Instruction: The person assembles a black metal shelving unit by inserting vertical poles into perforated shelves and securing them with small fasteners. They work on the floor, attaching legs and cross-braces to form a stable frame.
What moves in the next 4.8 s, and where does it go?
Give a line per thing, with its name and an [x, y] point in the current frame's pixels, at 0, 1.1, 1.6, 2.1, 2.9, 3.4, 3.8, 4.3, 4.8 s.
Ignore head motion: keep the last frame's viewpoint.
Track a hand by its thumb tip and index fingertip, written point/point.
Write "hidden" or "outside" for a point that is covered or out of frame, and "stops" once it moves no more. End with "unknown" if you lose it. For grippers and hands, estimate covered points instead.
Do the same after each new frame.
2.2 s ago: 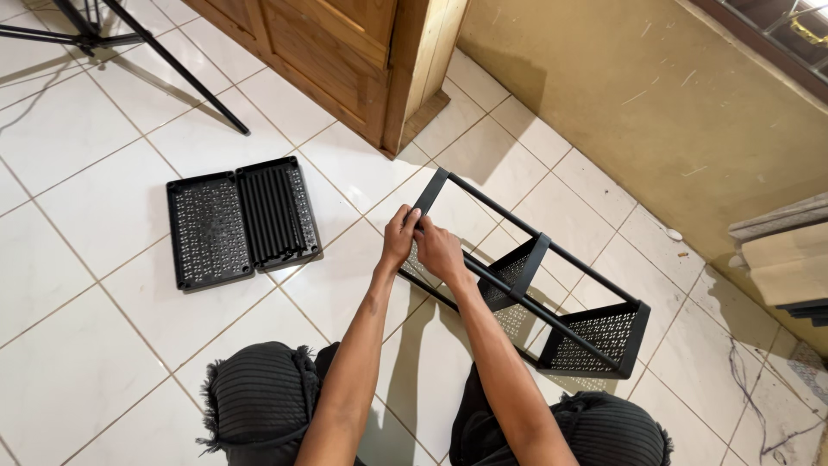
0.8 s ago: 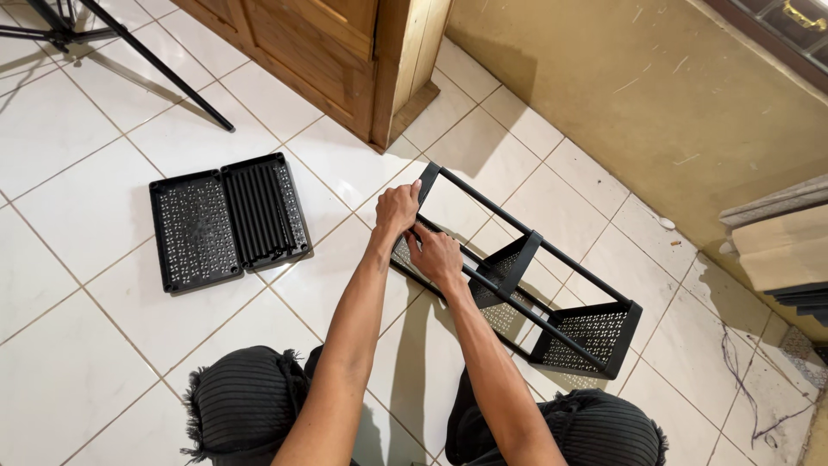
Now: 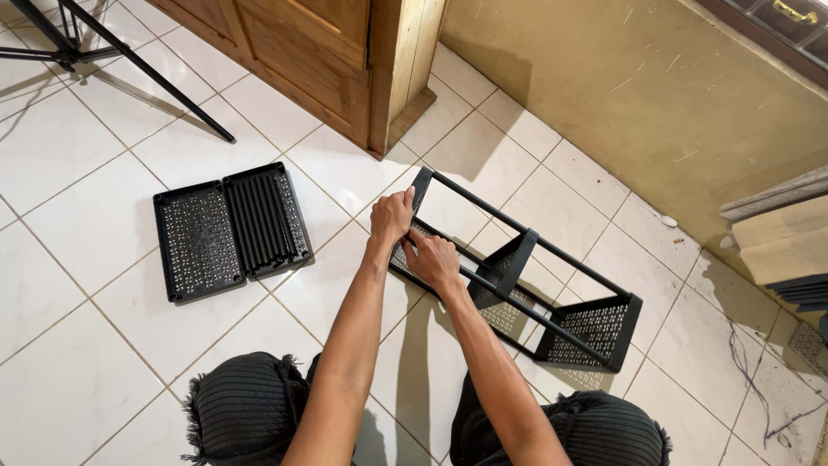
black shelf rack with poles: [520, 282] [518, 276] [516, 278] [521, 267] [521, 263] [522, 271] stops
left hand: [412, 185]/[406, 207] [410, 186]/[405, 207] [411, 190]/[403, 209] [415, 196]/[405, 216] [417, 191]/[408, 213] [410, 187]/[409, 210] [413, 185]/[409, 209] [408, 199]/[396, 218] [398, 249]/[393, 241]
right hand: [404, 241]/[410, 238] [399, 241]/[410, 239] [400, 242]/[413, 240] [408, 241]/[417, 239] [408, 236]/[425, 240] [408, 239]/[425, 244] [407, 237]/[426, 242] [416, 241]/[427, 234] [425, 249]/[436, 241]

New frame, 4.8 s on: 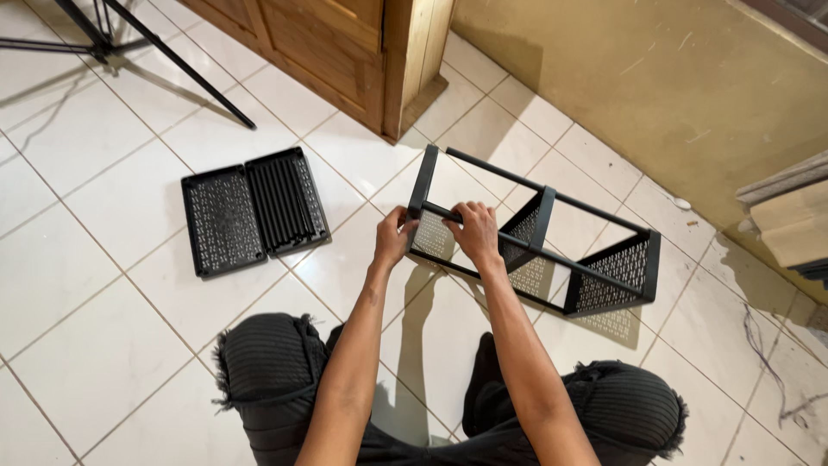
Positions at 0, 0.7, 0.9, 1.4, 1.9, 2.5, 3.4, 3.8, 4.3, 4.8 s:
black shelf rack with poles: [540, 246] [539, 227] [527, 223] [524, 217] [535, 231] [531, 236] [531, 248] [530, 251] [522, 259] [518, 263]
black perforated shelf tray: [420, 192] [428, 220] [420, 226] [424, 189] [451, 150] [430, 163] [435, 166] [431, 172] [422, 179] [423, 177]
left hand: [417, 221]/[411, 214] [450, 186]/[440, 179] [433, 180]/[427, 177] [432, 212]/[430, 206] [446, 200]/[439, 192] [431, 195]/[426, 193] [428, 195]/[427, 197] [428, 195]/[425, 201] [415, 193]/[410, 205] [408, 190]/[403, 210]
right hand: [442, 221]/[452, 214] [433, 284]/[446, 269] [429, 290]/[449, 291] [430, 244]/[439, 248] [450, 206]/[450, 204] [437, 209]/[440, 204] [435, 212]/[434, 205] [431, 213]/[433, 207] [416, 225]/[417, 221] [415, 231]/[409, 214]

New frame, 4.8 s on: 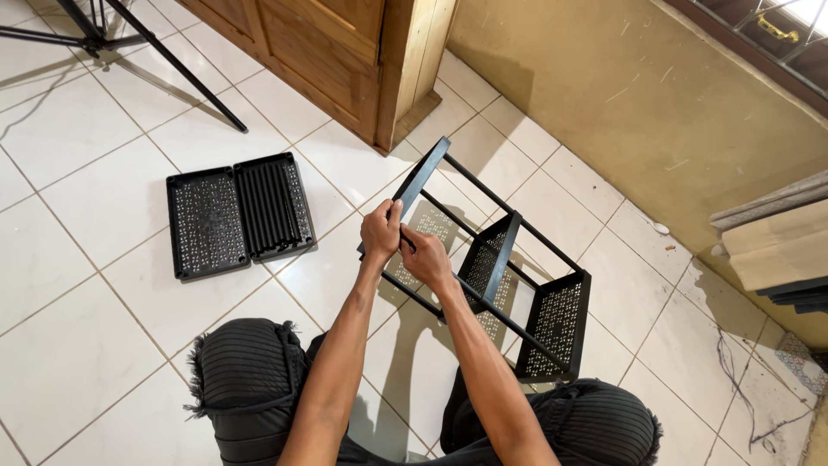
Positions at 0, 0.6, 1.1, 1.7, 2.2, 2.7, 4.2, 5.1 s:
black shelf rack with poles: [505, 277] [501, 278] [506, 276] [506, 276] [521, 273] [527, 272] [442, 174] [428, 180]
black perforated shelf tray: [414, 188] [431, 179] [438, 169] [429, 173] [399, 163] [388, 183] [408, 116] [330, 134]
left hand: [398, 200]/[393, 220] [413, 193]/[403, 219] [425, 180]/[409, 208] [417, 176]/[403, 202] [387, 167]/[374, 191] [393, 184]/[377, 200] [416, 169]/[400, 184] [336, 190]/[326, 194]
right hand: [403, 242]/[398, 224] [410, 236]/[406, 250] [413, 228]/[408, 226] [405, 223]/[402, 220] [427, 218]/[423, 220] [436, 212]/[438, 209] [501, 185]/[507, 164] [362, 203]/[351, 189]

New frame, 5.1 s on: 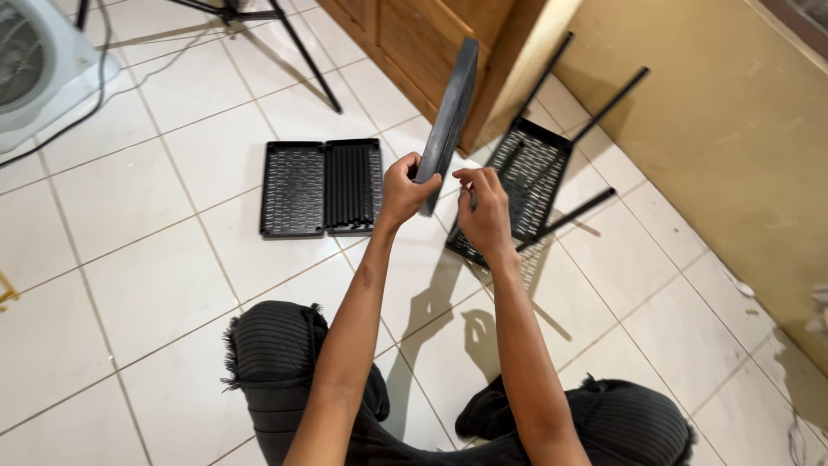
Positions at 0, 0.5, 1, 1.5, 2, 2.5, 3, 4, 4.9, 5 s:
black shelf rack with poles: [520, 184] [524, 187] [524, 187] [524, 187] [524, 187] [524, 187] [524, 187] [524, 187] [534, 178] [542, 181]
black perforated shelf tray: [448, 122] [406, 131] [363, 158] [327, 173] [312, 181] [305, 189] [305, 185] [321, 180] stops
left hand: [441, 174]/[431, 177] [380, 180]/[382, 167] [337, 186]/[333, 188] [295, 201]/[290, 204] [283, 214]/[282, 212] [285, 223]/[282, 223] [285, 222]/[278, 218] [459, 176]/[460, 161] [529, 177]/[524, 188] [528, 169]/[522, 183]
right hand: [464, 190]/[459, 175] [441, 193]/[434, 208] [402, 189]/[398, 206] [355, 218]/[358, 223] [340, 223]/[348, 225] [344, 228]/[352, 230] [345, 221]/[352, 219] [466, 185]/[461, 185] [596, 194]/[585, 198] [588, 198]/[578, 203]

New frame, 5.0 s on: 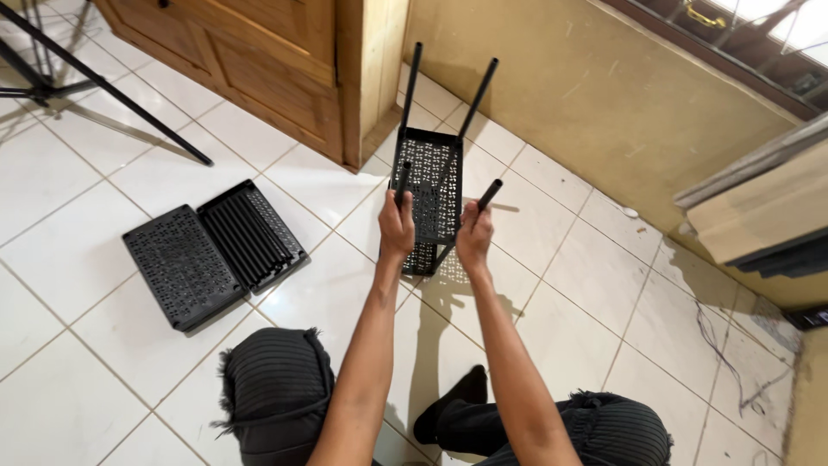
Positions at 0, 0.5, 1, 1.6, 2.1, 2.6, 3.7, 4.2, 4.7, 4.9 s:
left hand: [406, 193]/[406, 205] [406, 179]/[403, 190] [438, 236]/[438, 219] [436, 243]/[436, 224] [439, 242]/[429, 231] [436, 240]/[436, 232] [443, 244]/[436, 234] [445, 240]/[437, 229] stops
right hand: [473, 201]/[466, 207] [464, 200]/[460, 215] [460, 202]/[453, 222] [450, 206]/[448, 229] [460, 199]/[455, 217] [466, 192]/[464, 219] [455, 202]/[459, 223] [467, 196]/[462, 210] [463, 188]/[466, 210] [466, 193]/[477, 210]

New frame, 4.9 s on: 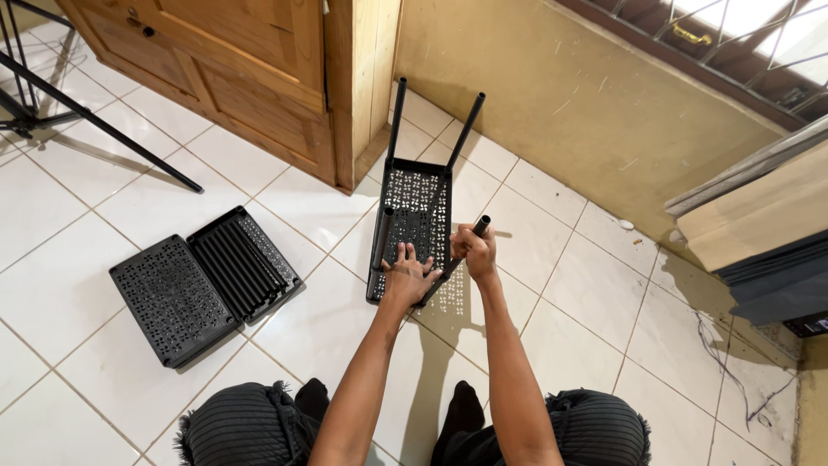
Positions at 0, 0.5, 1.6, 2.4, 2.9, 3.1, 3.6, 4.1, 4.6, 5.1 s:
right hand: [460, 230]/[471, 248] [464, 225]/[456, 251] [470, 224]/[463, 238] [458, 233]/[458, 241] [453, 223]/[470, 244] [452, 228]/[465, 250] [456, 229]/[447, 255] [437, 244]/[448, 259] [441, 238]/[442, 255] [436, 243]/[447, 257]

